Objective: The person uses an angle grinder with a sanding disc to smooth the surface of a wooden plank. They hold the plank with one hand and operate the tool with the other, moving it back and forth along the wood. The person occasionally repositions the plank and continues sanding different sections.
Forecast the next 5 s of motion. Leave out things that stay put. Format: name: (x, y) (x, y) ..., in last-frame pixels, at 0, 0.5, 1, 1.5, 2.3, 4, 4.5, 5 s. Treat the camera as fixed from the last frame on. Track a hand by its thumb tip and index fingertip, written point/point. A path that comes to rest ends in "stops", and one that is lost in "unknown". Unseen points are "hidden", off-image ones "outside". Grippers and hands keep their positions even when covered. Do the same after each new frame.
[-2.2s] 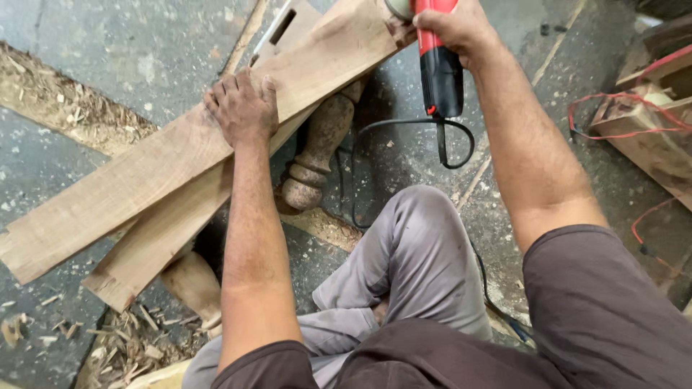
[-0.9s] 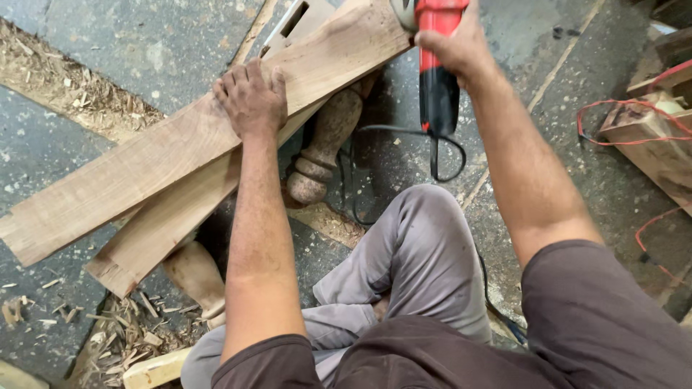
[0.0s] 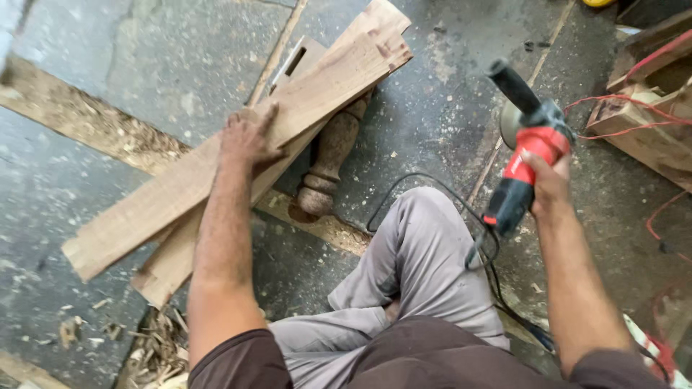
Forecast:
red and black angle grinder: (530, 160) (517, 162) (399, 51) (387, 52) (386, 35) (538, 166) (504, 153) (442, 123)
long wooden plank with tenon ends: (240, 149) (221, 141) (251, 185) (248, 189) (247, 189) (92, 213) (161, 215) (248, 182)
left hand: (289, 158)/(277, 103) (265, 158)/(223, 94) (298, 173)/(254, 137) (296, 175)/(254, 135) (297, 175)/(254, 135) (107, 127)/outside (71, 237)/(105, 243) (285, 191)/(254, 145)
right hand: (524, 153)/(540, 132) (513, 157)/(535, 131) (378, 49)/(409, 3) (362, 45)/(385, 2) (364, 41)/(370, 18) (542, 172)/(550, 144) (507, 163)/(521, 120) (436, 119)/(458, 87)

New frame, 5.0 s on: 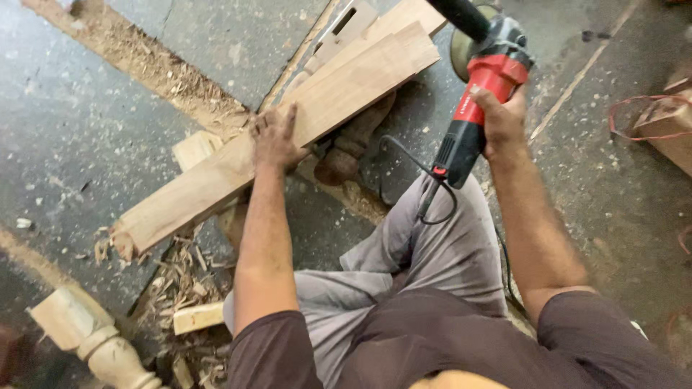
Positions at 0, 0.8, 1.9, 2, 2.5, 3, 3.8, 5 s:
red and black angle grinder: (483, 97) (434, 44) (462, 50) (457, 59) (476, 37) (450, 72) (464, 72) (560, 135)
long wooden plank with tenon ends: (281, 135) (264, 142) (264, 143) (262, 145) (264, 145) (261, 146) (260, 148) (273, 140)
left hand: (315, 151)/(291, 100) (317, 139)/(276, 96) (317, 142)/(277, 98) (317, 143)/(277, 99) (316, 139)/(277, 97) (316, 142)/(277, 99) (315, 141)/(277, 98) (288, 150)/(285, 114)
right hand: (478, 91)/(506, 62) (415, 46)/(443, 6) (441, 51)/(482, 3) (441, 53)/(482, 3) (455, 40)/outside (433, 67)/(468, 16) (449, 74)/(474, 29) (549, 132)/(580, 104)

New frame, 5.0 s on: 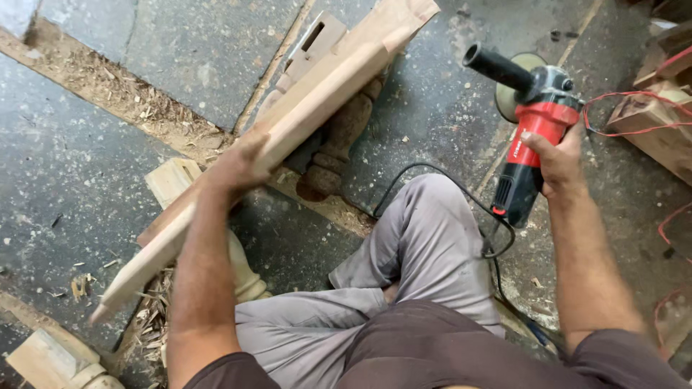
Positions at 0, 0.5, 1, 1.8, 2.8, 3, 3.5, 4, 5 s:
red and black angle grinder: (536, 138) (463, 85) (429, 62) (442, 59) (431, 43) (419, 25) (443, 48) (437, 23) (436, 64)
long wooden plank with tenon ends: (249, 162) (240, 145) (241, 159) (239, 162) (238, 160) (239, 164) stops
left hand: (266, 171)/(260, 135) (245, 108)/(233, 121) (252, 121)/(246, 130) stops
right hand: (525, 137)/(553, 106) (450, 82)/(489, 41) (413, 65)/(439, 8) (425, 67)/(441, 11) (414, 50)/outside (401, 33)/(408, 21) (424, 53)/outside (421, 28)/(432, 1) (421, 67)/(451, 17)

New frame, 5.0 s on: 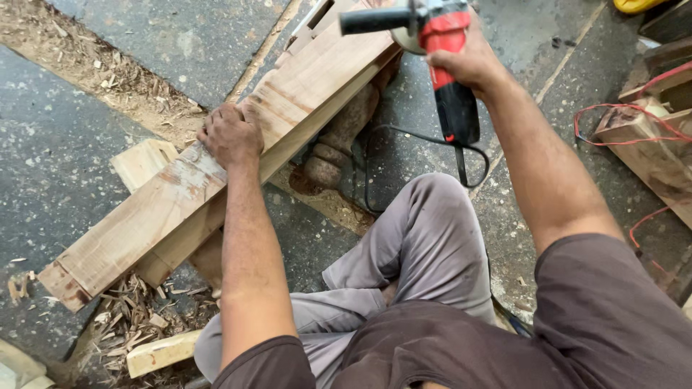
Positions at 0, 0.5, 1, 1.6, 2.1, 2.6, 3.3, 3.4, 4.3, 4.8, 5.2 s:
red and black angle grinder: (449, 59) (462, 48) (437, 36) (430, 29) (413, 7) (449, 54) (305, 108) (270, 133) (324, 112) (450, 113) (493, 138)
long wooden plank with tenon ends: (229, 155) (228, 148) (224, 154) (221, 160) (220, 156) (221, 157) (236, 133) (236, 133) (236, 133) (236, 133) (245, 140)
left hand: (249, 102)/(237, 114) (247, 99)/(239, 113) (249, 100)/(239, 112) (251, 100)/(239, 109) (252, 101)/(239, 110) (248, 102)/(237, 109) (336, 145)/(294, 132) (303, 163)/(264, 155) (348, 139)/(309, 121) (311, 168)/(285, 121) (242, 158)/(221, 121)
right hand: (436, 61)/(469, 12) (452, 44)/(493, 9) (423, 31)/outside (412, 17)/outside (394, 7)/outside (434, 53)/(454, 5) (295, 113)/(305, 57) (260, 143)/(260, 92) (298, 115)/(304, 81) (448, 120)/(451, 88) (496, 146)/(491, 119)

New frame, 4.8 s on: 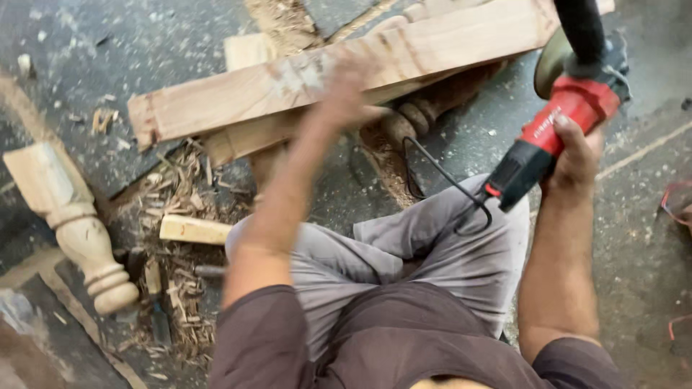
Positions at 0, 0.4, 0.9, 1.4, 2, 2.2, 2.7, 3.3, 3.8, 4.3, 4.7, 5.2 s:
red and black angle grinder: (559, 121) (591, 164) (615, 175) (608, 164) (493, 135) (394, 113) (288, 128) (430, 72) (512, 50) (492, 43) (385, 89) outside
long wooden plank with tenon ends: (346, 69) (343, 73) (350, 76) (351, 71) (375, 70) (370, 71) (379, 60) (354, 75) (355, 78) (357, 68) (359, 65) (363, 62)
left hand: (391, 123)/(387, 70) (331, 89)/(331, 45) (321, 110)/(285, 84) (346, 87)/(305, 66) (229, 147)/(203, 136) (206, 140)/(215, 130) (222, 142)/(203, 135) (218, 145)/(193, 135) (184, 154)/(182, 140) (154, 134)/(165, 128) (156, 126)/(163, 124) (151, 124)/(164, 123)
right hand: (556, 125)/(570, 98) (593, 170)/(596, 146) (620, 182)/(643, 151) (616, 181)/(617, 148) (493, 143)/(506, 104) (379, 112)/(393, 69) (273, 137)/(296, 69) (404, 71)/(424, 42) (486, 44)/(495, 24) (475, 41)/(499, 12) (371, 94)/(408, 32) outside

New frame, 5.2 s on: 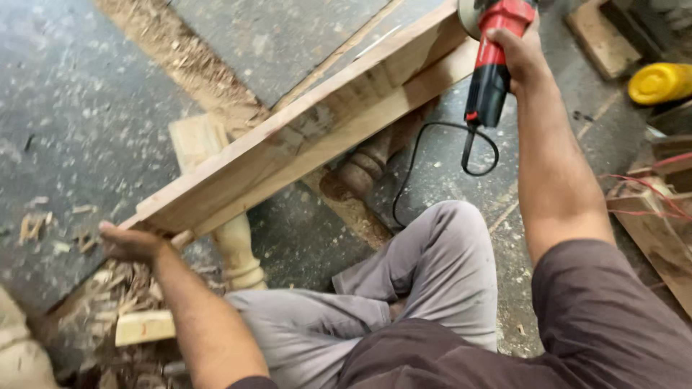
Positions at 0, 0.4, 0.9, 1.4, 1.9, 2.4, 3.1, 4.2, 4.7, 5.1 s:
red and black angle grinder: (497, 43) (391, 131) (263, 214) (308, 182) (293, 176) (329, 155) (245, 222) (430, 111) (261, 222) (388, 112)
long wooden plank with tenon ends: (308, 121) (315, 127) (298, 119) (312, 111) (314, 114) (307, 124) (314, 113) (305, 147) (310, 114) (293, 130)
left hand: (95, 220)/(109, 216) (123, 244)/(157, 224) (146, 213)/(156, 202) (141, 215)/(169, 203) (140, 213)/(173, 205) (126, 226)/(154, 212) (139, 213)/(160, 199) (129, 240)/(157, 231) (112, 232)/(125, 218) (92, 236)/(113, 229)
right hand: (486, 29)/(509, 1) (384, 138)/(405, 93) (254, 225)/(258, 163) (295, 192)/(307, 142) (277, 185)/(290, 135) (311, 160)/(324, 118) (240, 237)/(249, 172) (412, 107)/(422, 77) (251, 236)/(274, 168) (371, 106)/(382, 87)

